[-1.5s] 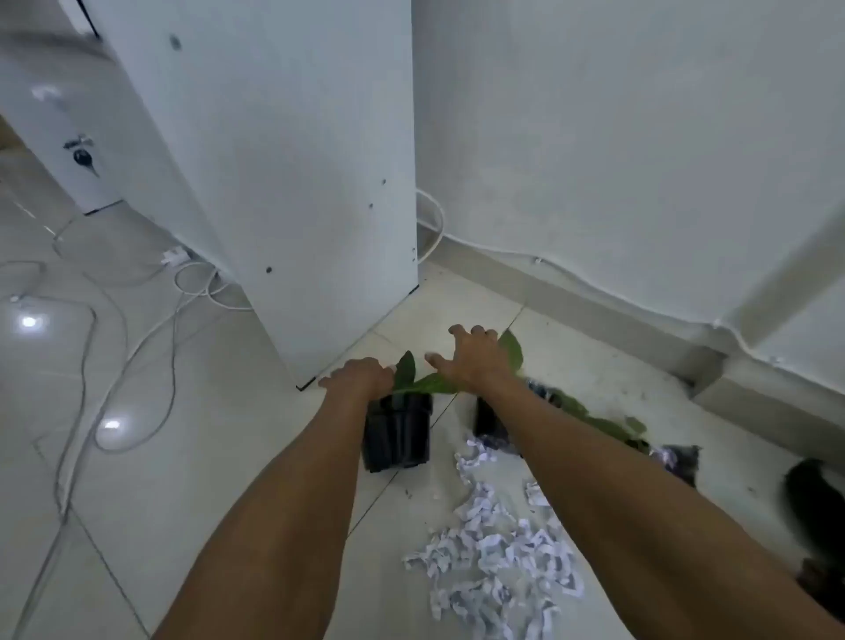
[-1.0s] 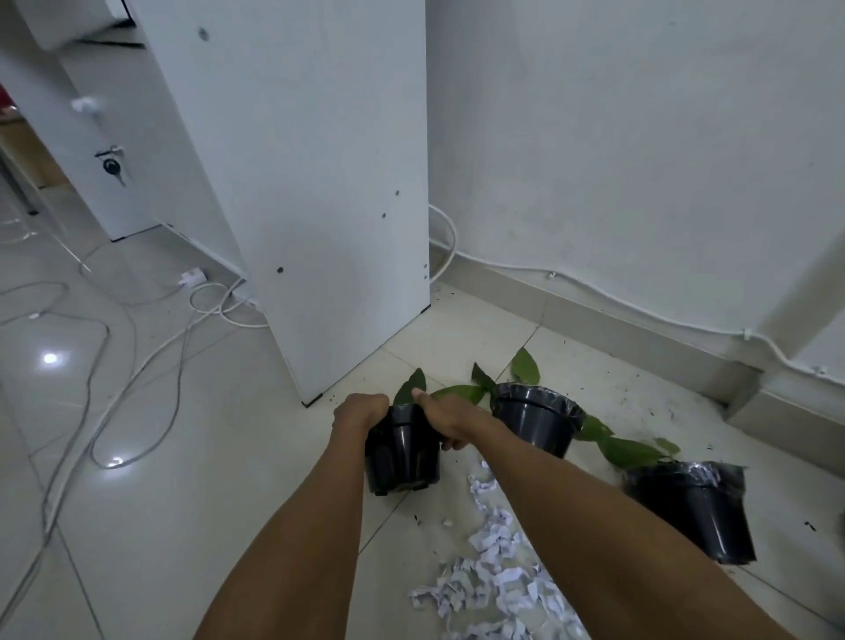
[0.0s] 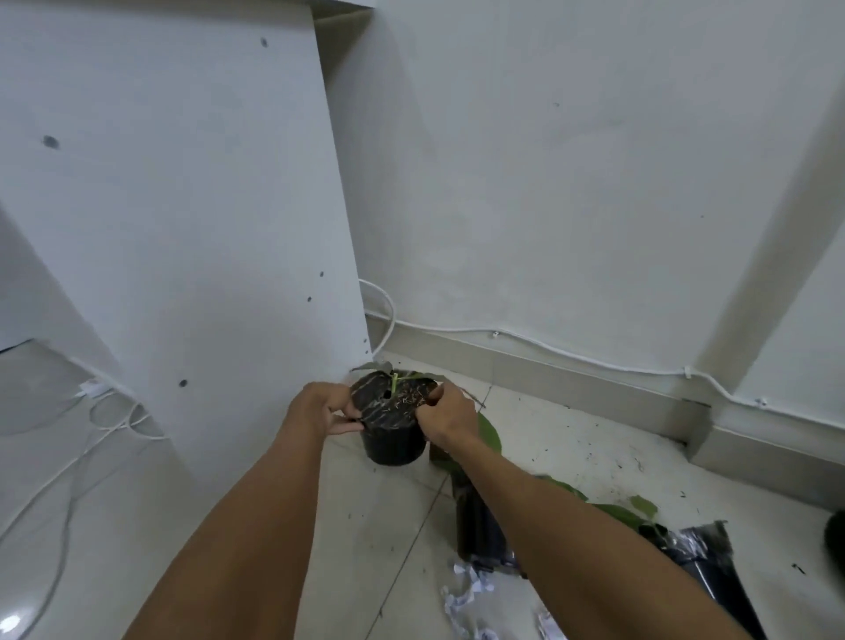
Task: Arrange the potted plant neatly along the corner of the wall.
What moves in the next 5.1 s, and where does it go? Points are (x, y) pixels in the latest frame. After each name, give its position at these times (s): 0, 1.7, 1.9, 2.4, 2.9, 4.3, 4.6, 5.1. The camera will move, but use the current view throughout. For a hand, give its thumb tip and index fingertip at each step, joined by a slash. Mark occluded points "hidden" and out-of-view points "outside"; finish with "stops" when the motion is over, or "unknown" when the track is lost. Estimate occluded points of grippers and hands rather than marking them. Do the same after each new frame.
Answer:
black pot with short-stemmed seedling: (393, 417) (426, 371) stops
black pot with multi-leaf seedling: (482, 525) (482, 525) (501, 519) (510, 507) (522, 396) stops
black pot with two-leaf seedling: (710, 567) (710, 567) (710, 567) (710, 567) (710, 567) (686, 587) (691, 593) (659, 515)
left hand: (355, 423)/(366, 407) (464, 431)/(451, 437) (478, 468)/(462, 480) (482, 463)/(482, 456) (490, 403)/(487, 381) (610, 517)/(588, 524) (640, 551)/(641, 566) (612, 499)/(611, 486)
right hand: (421, 412)/(428, 400) (543, 446)/(559, 459) (529, 470)/(542, 487) (542, 469)/(548, 477) (564, 405)/(559, 395) (704, 513)/(732, 527) (702, 511)/(716, 550) (706, 500)/(694, 514)

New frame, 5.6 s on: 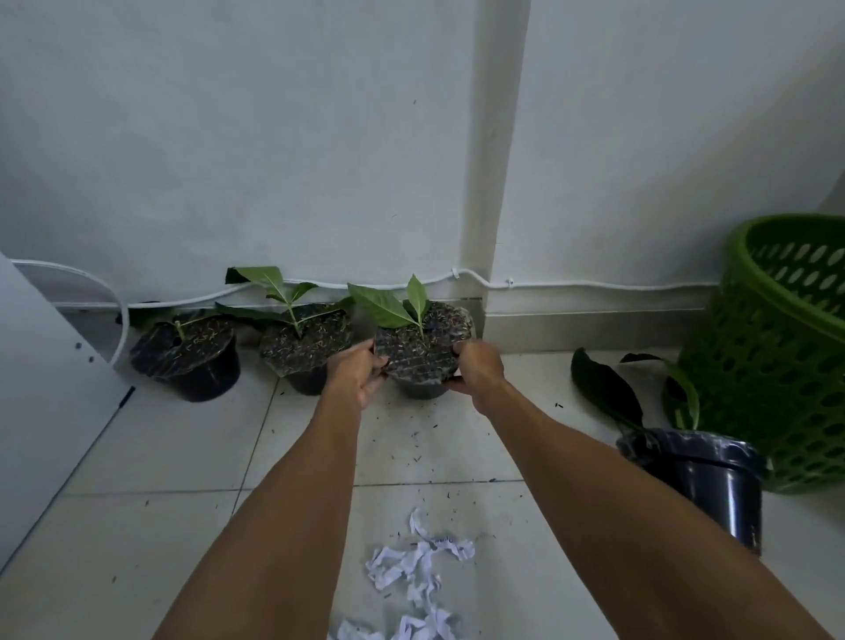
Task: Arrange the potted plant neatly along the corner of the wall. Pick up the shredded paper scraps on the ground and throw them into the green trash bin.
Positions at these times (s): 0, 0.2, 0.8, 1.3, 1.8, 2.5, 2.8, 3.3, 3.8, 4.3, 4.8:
black pot with long-leaf plant: (702, 482) (702, 482) (702, 482) (700, 498) (683, 492) (554, 352) (541, 359) stops
bunch of shredded white paper: (415, 567) (415, 567) (415, 567) (415, 567) (415, 567) (415, 567) (415, 567) (415, 567) (415, 567) (415, 567) (347, 571)
left hand: (386, 367)/(378, 344) (382, 363)/(372, 345) (432, 373)/(407, 386) (635, 406)/(602, 428) (642, 445)/(622, 445) (522, 372)/(508, 339) (512, 375)/(494, 348) (519, 373)/(495, 356) (450, 476)/(415, 416) outside/(298, 562) outside/(311, 560)
right hand: (458, 350)/(452, 349) (454, 352)/(445, 344) (507, 365)/(511, 356) (709, 435)/(719, 442) (720, 428)/(724, 453) (594, 377)/(606, 359) (581, 376)/(589, 353) (573, 368)/(585, 353) (509, 414)/(518, 392) outside/(375, 513) outside/(341, 528)

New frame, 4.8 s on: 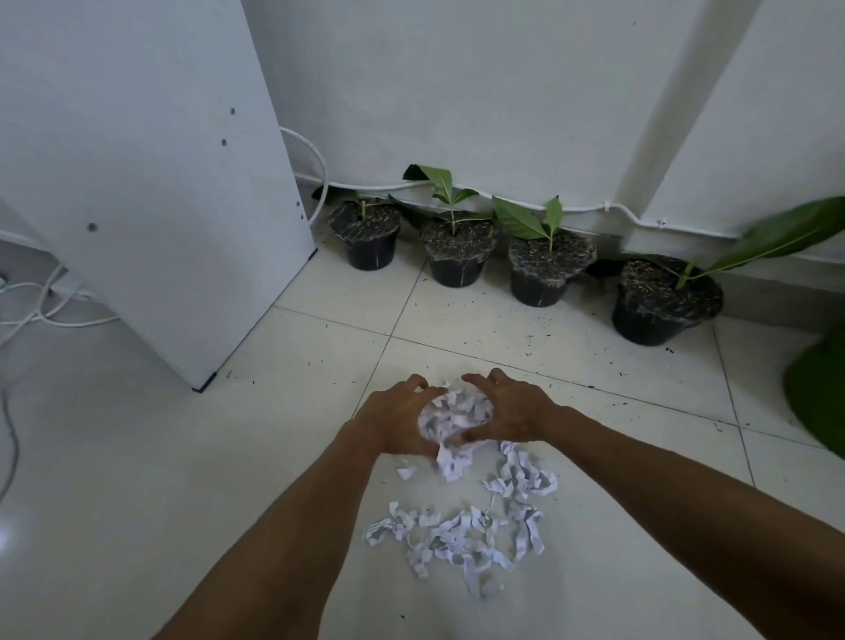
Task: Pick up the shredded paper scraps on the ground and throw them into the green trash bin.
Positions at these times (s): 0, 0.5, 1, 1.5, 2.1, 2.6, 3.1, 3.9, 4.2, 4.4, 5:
bunch of shredded white paper: (454, 417) (445, 425) (553, 306) outside outside stops
bunch of shredded white paper: (473, 530) (473, 530) (473, 530) (473, 530) (473, 530) (473, 530) (473, 530) (423, 498) (413, 466) (425, 465) (742, 331)
left hand: (444, 455)/(442, 391) (440, 425)/(431, 420) (545, 314)/(539, 316) outside outside outside (435, 532)/(402, 408) (416, 555)/(381, 434) (425, 513)/(403, 458) (417, 493)/(403, 488) (755, 356)/(737, 349)
right hand: (458, 438)/(467, 377) (448, 443)/(446, 404) (551, 303)/(566, 303) outside outside outside (548, 540)/(544, 431) (431, 564)/(432, 438) (413, 504)/(412, 453) (423, 488)/(437, 479) (747, 351)/(748, 342)

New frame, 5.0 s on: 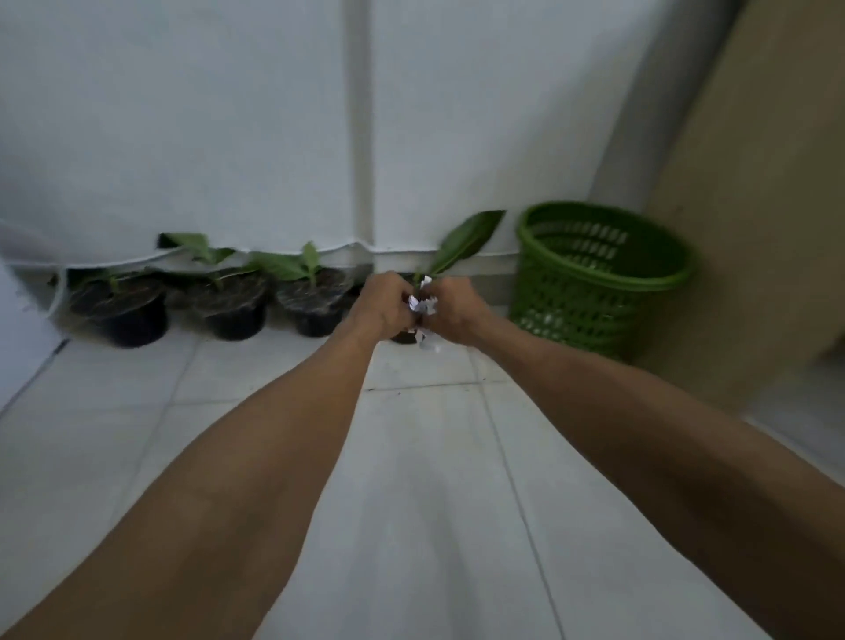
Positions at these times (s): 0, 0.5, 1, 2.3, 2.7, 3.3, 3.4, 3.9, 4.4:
bunch of shredded white paper: (422, 307) (586, 247) (552, 339) stops
small white paper scraps: hidden hidden hidden (272, 474) (256, 470) (231, 451) (244, 444) (283, 427) (320, 410)
left hand: (419, 321)/(411, 319) (587, 242)/(585, 242) (576, 244)/(574, 242) (168, 506)/(146, 497) (192, 499)/(214, 464) (175, 489)/(165, 456) (178, 487)/(167, 454) (194, 478)/(172, 449) (221, 460)/(204, 431)
right hand: (418, 319)/(422, 313) (598, 247)/(606, 237) (601, 248)/(600, 257) (271, 463)/(282, 442) (246, 503)/(251, 454) (221, 461)/(229, 458) (234, 451)/(245, 450) (293, 440)/(290, 441) (303, 401)/(306, 408)

